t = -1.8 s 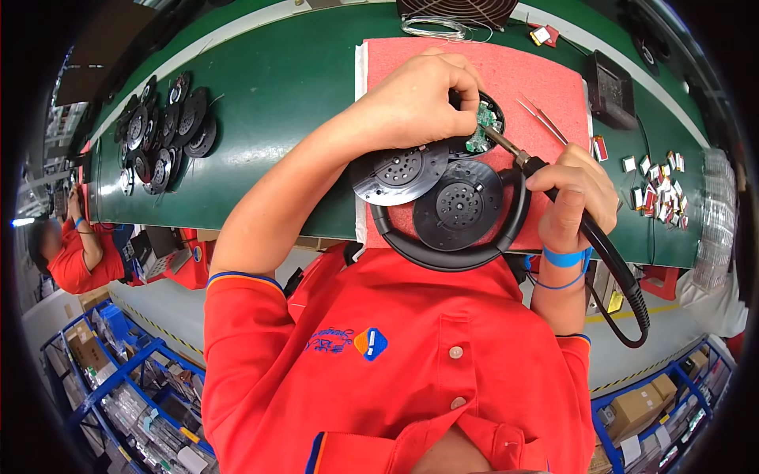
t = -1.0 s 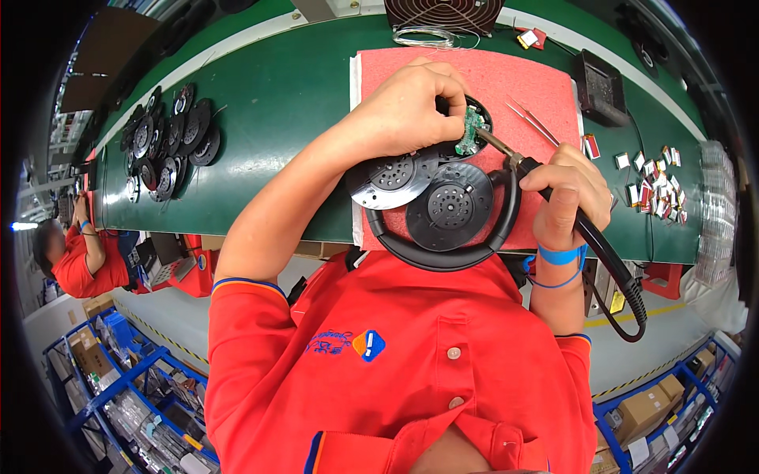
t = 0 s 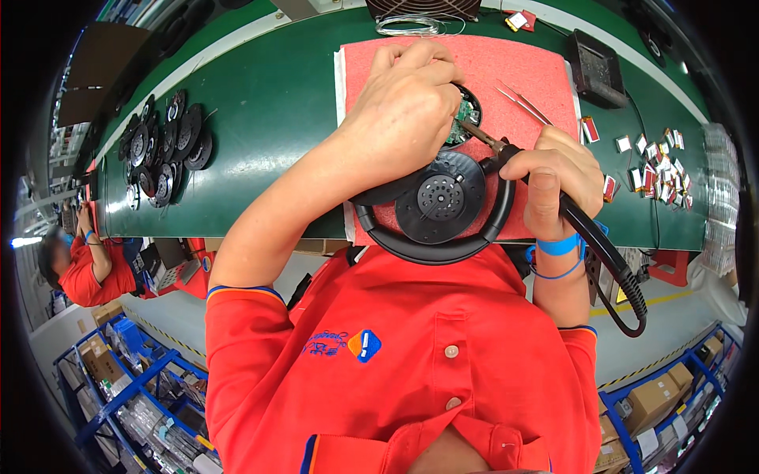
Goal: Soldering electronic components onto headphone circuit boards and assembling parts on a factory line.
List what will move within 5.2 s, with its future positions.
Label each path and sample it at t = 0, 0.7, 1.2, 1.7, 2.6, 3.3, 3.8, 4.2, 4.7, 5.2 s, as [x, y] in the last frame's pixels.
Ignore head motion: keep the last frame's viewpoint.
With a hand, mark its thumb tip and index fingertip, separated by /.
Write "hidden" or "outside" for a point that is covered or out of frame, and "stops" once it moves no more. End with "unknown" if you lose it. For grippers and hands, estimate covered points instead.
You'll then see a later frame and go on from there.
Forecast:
black soldering iron: [536, 178] [578, 213] [548, 238] [662, 47] [568, 119] [581, 125] [581, 130] [544, 114] [534, 104] [519, 110]
black headphones with open earcup: [436, 184] [436, 184] [477, 162] outside hidden hidden hidden hidden hidden hidden
black headphones with open earcup: hidden hidden [192, 15] [201, 20] [441, 166] [426, 177] stops
round black speaker plate: [382, 184] [413, 150] [430, 132] hidden hidden hidden hidden hidden hidden hidden
round black speaker plate: hidden hidden hidden hidden hidden hidden [216, 100] [408, 200] [421, 186] [412, 176]
left hand: [445, 114]/[441, 111] [449, 122]/[449, 114] [212, 50]/[202, 46] [197, 45]/[195, 37] [370, 187]/[365, 155] [249, 95]/[242, 77] [224, 86]/[229, 84] [423, 131]/[425, 128] [463, 127]/[461, 123] [450, 120]/[450, 117]
right hand: [540, 168]/[519, 169] [558, 256]/[555, 204] [520, 257]/[524, 251] [641, 51]/[653, 42] [560, 123]/[555, 114] [563, 120]/[562, 110] [562, 123]/[559, 113] [494, 137]/[512, 118] [485, 124]/[500, 106] [476, 126]/[490, 104]

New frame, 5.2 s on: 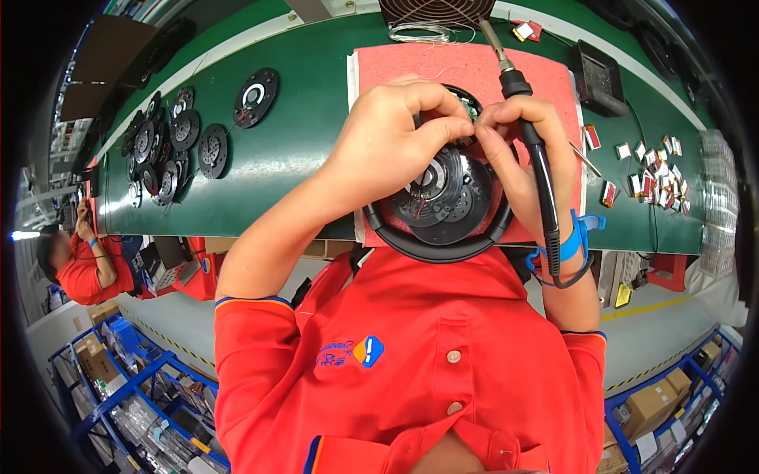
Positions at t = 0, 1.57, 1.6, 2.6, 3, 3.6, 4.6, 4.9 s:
black soldering iron: [525, 118] [522, 160] [523, 161] [528, 163] [526, 164] stops
round black speaker plate: [425, 180] [406, 166] stops
left hand: [460, 127]/[460, 124] [431, 113]/[429, 111] stops
right hand: [484, 133]/[499, 112] [526, 155]/[513, 154] [522, 154]/[510, 153] [533, 155]/[517, 154] [531, 156]/[516, 158] [523, 156]/[513, 157] [521, 155]/[510, 158] [516, 153]/[508, 156]

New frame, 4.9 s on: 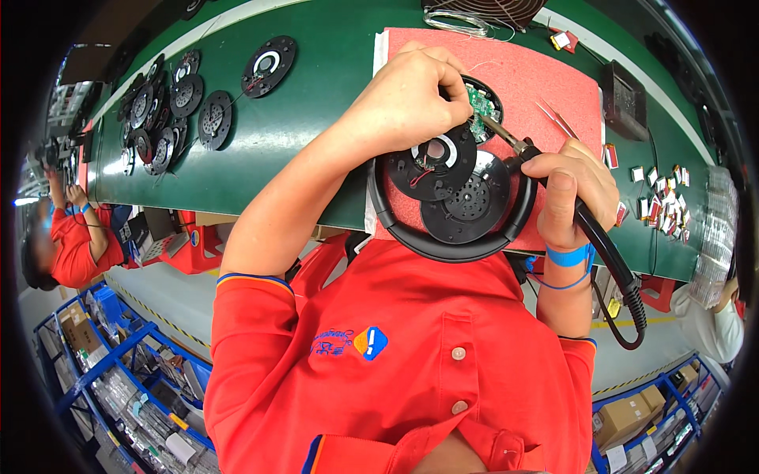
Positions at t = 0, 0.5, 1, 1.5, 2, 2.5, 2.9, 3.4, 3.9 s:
black soldering iron: [554, 178] [563, 180] [562, 188] [556, 189] [555, 193] [591, 212] [556, 238] [642, 192] [637, 162]
black headphones with open earcup: [455, 180] [455, 180] [455, 180] [455, 180] [455, 180] [455, 180] [458, 176] [434, 165] [448, 179]
round black speaker plate: [432, 155] [432, 155] [432, 155] [432, 155] [432, 155] [432, 155] [437, 164] [402, 145] [423, 163]
left hand: [459, 110]/[458, 104] [459, 111]/[457, 106] [464, 112]/[465, 104] [465, 109]/[463, 103] [465, 110]/[459, 106] [461, 114]/[457, 109] [459, 116]/[451, 112] [426, 101]/[422, 95] [435, 81]/[439, 81]
right hand: [553, 166]/[539, 165] [574, 180]/[546, 168] [570, 185]/[545, 176] [547, 176]/[533, 175] [548, 175]/[532, 176] [570, 257]/[564, 195] [510, 241]/[536, 244] [619, 179]/[636, 179] [625, 168]/[631, 149]

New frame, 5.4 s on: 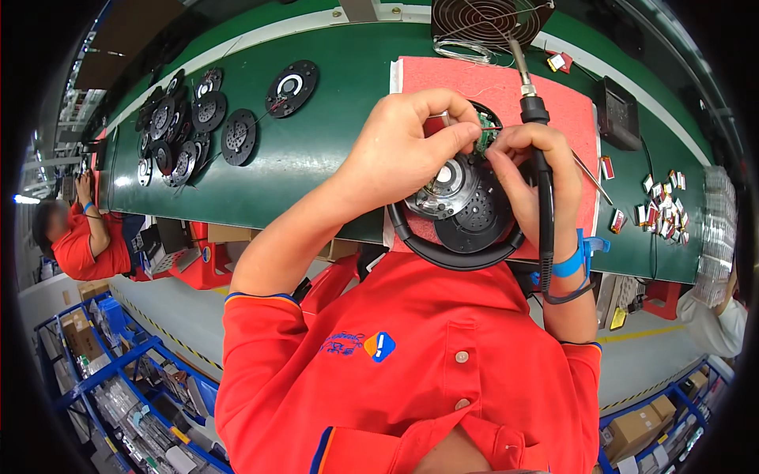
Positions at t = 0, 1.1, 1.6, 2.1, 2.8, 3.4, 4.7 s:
black soldering iron: [540, 142] [540, 149] [524, 150] [585, 200] [542, 200] stops
round black speaker plate: [441, 181] [499, 100] stops
left hand: [472, 133]/[469, 134] [463, 156]/[461, 149] [465, 148]/[463, 145] [455, 134]/[453, 133] [454, 137]/[450, 138] [454, 137]/[450, 137] [461, 140]/[460, 138]
right hand: [494, 156]/[510, 142] [488, 165]/[512, 150] [482, 170]/[495, 155] [576, 239]/[570, 190] [532, 185]/[527, 190] stops

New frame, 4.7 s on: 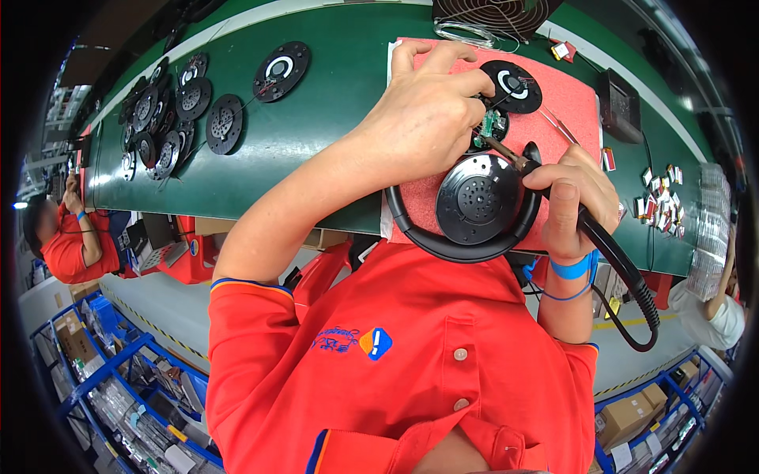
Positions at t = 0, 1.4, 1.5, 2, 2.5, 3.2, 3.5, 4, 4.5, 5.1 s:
black soldering iron: [555, 192] [721, 142] [692, 77] [664, 93] [587, 175] [628, 178] [597, 174] [534, 142] [525, 125] [598, 127]
black headphones with open earcup: [471, 181] [674, 66] [657, 39] [611, 23] [611, 23] hidden hidden hidden hidden hidden
black headphones with open earcup: hidden hidden hidden [195, 21] [142, 37] [483, 164] [474, 172] [466, 181] [469, 182] [479, 184]
round black speaker plate: [281, 71] [281, 71] [281, 71] [281, 71] [281, 71] [281, 71] [281, 71] [284, 71] [337, 141] [461, 202]
left hand: [462, 125]/[461, 122] [164, 51]/[161, 51] [166, 48]/[164, 43] [177, 41]/[184, 21] [110, 42]/[109, 26] [434, 109]/[440, 73] [489, 113]/[476, 107] [261, 108]/[262, 90] [355, 119]/[364, 110] [510, 148]/[507, 145]
right hand: [546, 172]/[536, 179] [696, 134]/[715, 124] [673, 78]/[686, 64] [651, 93]/[654, 77] [575, 178]/[579, 163] [600, 169]/[613, 162] [574, 170]/[581, 162] [518, 146]/[516, 134] [505, 136]/[502, 118] [550, 139]/[572, 116]

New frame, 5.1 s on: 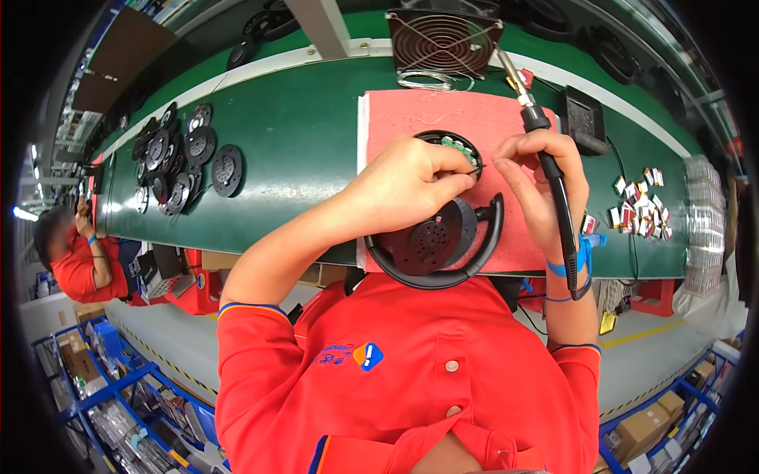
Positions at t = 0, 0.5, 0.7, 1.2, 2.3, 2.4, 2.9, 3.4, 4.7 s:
black soldering iron: [544, 149] [532, 143] [526, 146] [525, 148] [508, 153] [518, 155] [566, 164] [525, 172] [526, 176]
metal tweezers: [544, 154] [544, 154] [544, 154] [544, 154] [544, 154] [544, 154] [544, 151] [484, 155] [485, 161]
left hand: [465, 182]/[465, 179] [475, 158]/[476, 158] [470, 152]/[471, 155] [468, 152]/[468, 151] [463, 155]/[463, 152] [460, 149]/[458, 147] [450, 135]/[453, 140] [449, 137]/[451, 140] [455, 139]/[465, 144]
right hand: [502, 168]/[516, 145] [488, 159]/[503, 140] [484, 161]/[497, 141] [483, 164]/[496, 140] [475, 171]/[484, 148] [492, 163]/[495, 149] [553, 164]/[550, 155] [500, 171]/[503, 170] [502, 173]/[506, 172]

